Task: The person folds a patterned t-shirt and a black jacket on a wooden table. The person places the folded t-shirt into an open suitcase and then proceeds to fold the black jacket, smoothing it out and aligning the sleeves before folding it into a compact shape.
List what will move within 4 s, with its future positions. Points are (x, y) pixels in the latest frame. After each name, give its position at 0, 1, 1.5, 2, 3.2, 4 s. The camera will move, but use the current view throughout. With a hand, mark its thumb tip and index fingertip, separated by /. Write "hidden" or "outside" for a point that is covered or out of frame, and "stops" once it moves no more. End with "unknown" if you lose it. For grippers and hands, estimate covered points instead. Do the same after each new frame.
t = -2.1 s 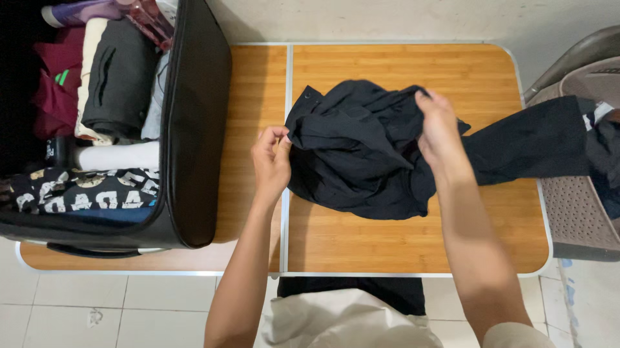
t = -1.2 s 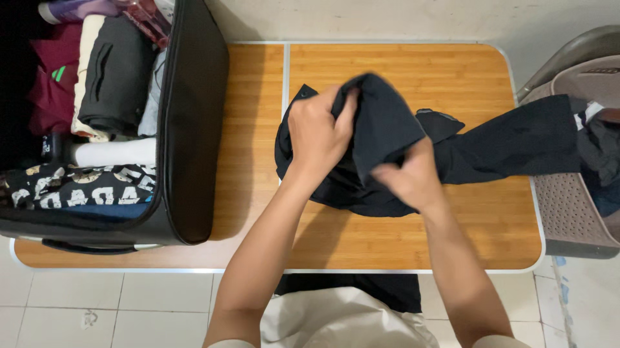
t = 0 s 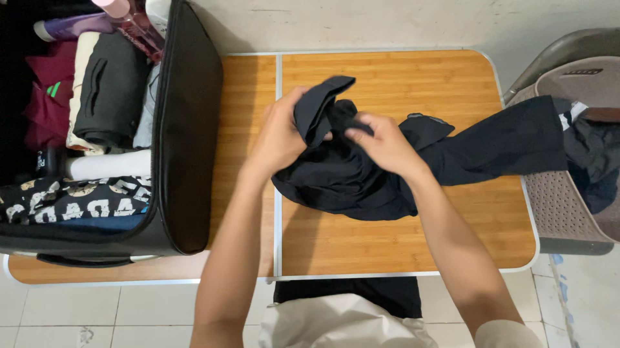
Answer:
black jacket: (358, 164) (364, 172) (360, 161) (377, 157) (359, 137) (358, 141)
left hand: (327, 135)/(318, 94) (353, 163)/(354, 115) (264, 110)/(264, 97) (359, 161)/(365, 144) (353, 153)/(346, 154) (308, 143)/(310, 144)
right hand: (347, 132)/(345, 124) (348, 123)/(342, 126) (384, 166)/(390, 144) (401, 169)/(416, 138) (374, 162)/(379, 145) (443, 96)/(445, 100)

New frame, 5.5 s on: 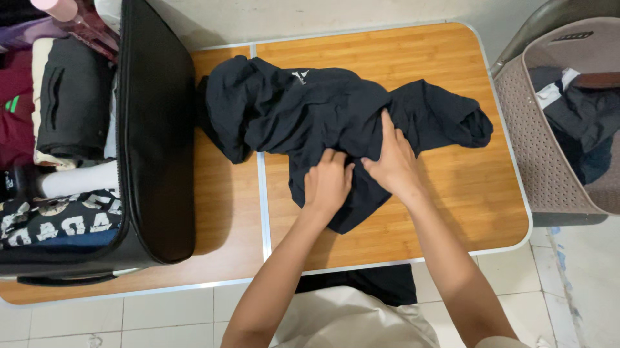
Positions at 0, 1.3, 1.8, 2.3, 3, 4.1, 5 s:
black jacket: (334, 126) (329, 126) (314, 121) (316, 126) (316, 124) (303, 125) (303, 125)
left hand: (352, 165)/(344, 159) (280, 151)/(284, 146) (333, 162)/(331, 145) (343, 188)/(349, 185) (339, 161)/(338, 162) (338, 171)/(323, 162) (313, 155)/(309, 157)
right hand: (364, 162)/(388, 108) (459, 68)/(454, 67) (393, 152)/(394, 137) (363, 158)/(370, 127) (358, 160)/(360, 148) (344, 156)/(350, 144) (397, 110)/(409, 99)

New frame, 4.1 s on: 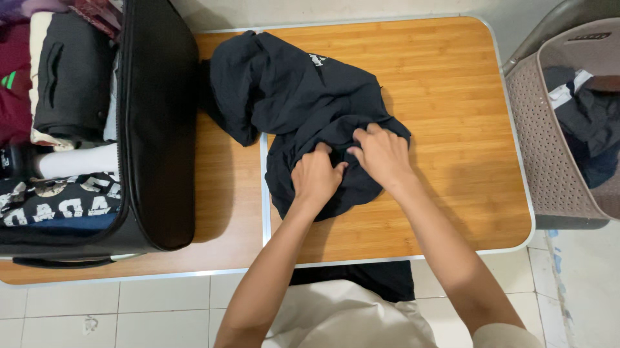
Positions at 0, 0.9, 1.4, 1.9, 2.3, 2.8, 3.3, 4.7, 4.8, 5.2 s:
black jacket: (310, 116) (312, 115) (310, 119) (319, 111) (311, 117) (314, 116) (323, 124) (301, 113) stops
left hand: (343, 165)/(328, 155) (321, 147)/(317, 148) (358, 175)/(345, 164) (327, 136)/(325, 134) (310, 154)/(302, 157) (308, 135)/(310, 115) (281, 139)/(282, 133) (354, 175)/(359, 165) (352, 173)/(353, 153) (323, 148)/(322, 147)
right hand: (350, 149)/(357, 138) (407, 104)/(420, 93) (360, 150)/(361, 147) (420, 58)/(418, 77) (355, 147)/(356, 125) (373, 127)/(374, 119) (446, 81)/(437, 82) (365, 140)/(381, 153) (363, 149)/(373, 147) (384, 164)/(376, 129)

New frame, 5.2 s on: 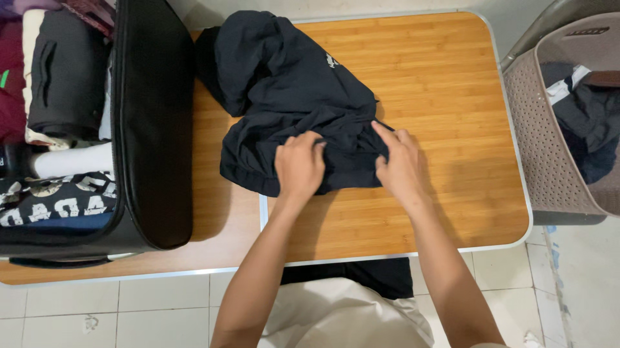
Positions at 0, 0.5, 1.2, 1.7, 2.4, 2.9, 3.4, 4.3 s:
left hand: (321, 143)/(319, 142) (343, 161)/(347, 151) (339, 167)/(330, 170) (334, 170)/(325, 164) (297, 138)/(296, 137) (328, 165)/(328, 162) (341, 171)/(327, 149) (252, 133)/(259, 127)
right hand: (382, 159)/(375, 124) (357, 154)/(363, 127) (384, 126)/(396, 121) (344, 173)/(358, 143) (397, 123)/(396, 137) (344, 163)/(352, 129) (342, 156)/(338, 135) (393, 121)/(392, 109)

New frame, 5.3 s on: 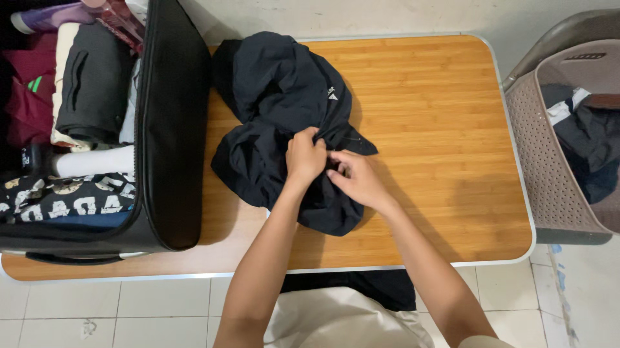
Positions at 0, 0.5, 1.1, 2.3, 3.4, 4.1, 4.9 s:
black jacket: (291, 130) (297, 134) (316, 124) (316, 113) (329, 108) stops
left hand: (324, 138)/(319, 128) (328, 132)/(333, 123) (363, 155)/(336, 137) (325, 140)/(325, 129) (328, 135)/(330, 121) (346, 147)/(354, 150) (347, 146)/(352, 146)
right hand: (329, 175)/(327, 158) (348, 150)/(348, 141) (378, 113)/(389, 118) (350, 123)/(349, 118) (361, 127)/(354, 126) (373, 117)/(372, 109) (365, 126)/(358, 126)

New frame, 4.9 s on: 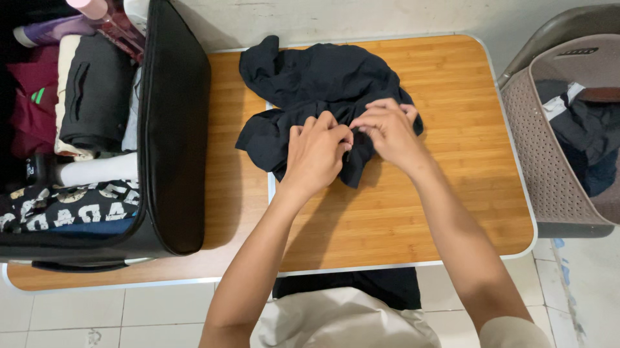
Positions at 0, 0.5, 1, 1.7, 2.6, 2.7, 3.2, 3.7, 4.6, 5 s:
left hand: (345, 146)/(349, 146) (344, 142)/(342, 139) (352, 152)/(351, 142) (347, 160)/(338, 165) (362, 176)/(355, 165) (361, 175)/(354, 162) (356, 173)/(356, 158) (350, 175)/(356, 163) (354, 170)/(349, 163) (353, 168)/(347, 165)
right hand: (362, 127)/(355, 127) (362, 138)/(361, 126) (360, 170)/(356, 149) (361, 173)/(365, 165) (368, 171)/(370, 164) (369, 169)/(371, 156) (367, 168)/(360, 159) (367, 171)/(365, 164) (367, 167)/(369, 159) (363, 167)/(366, 158)

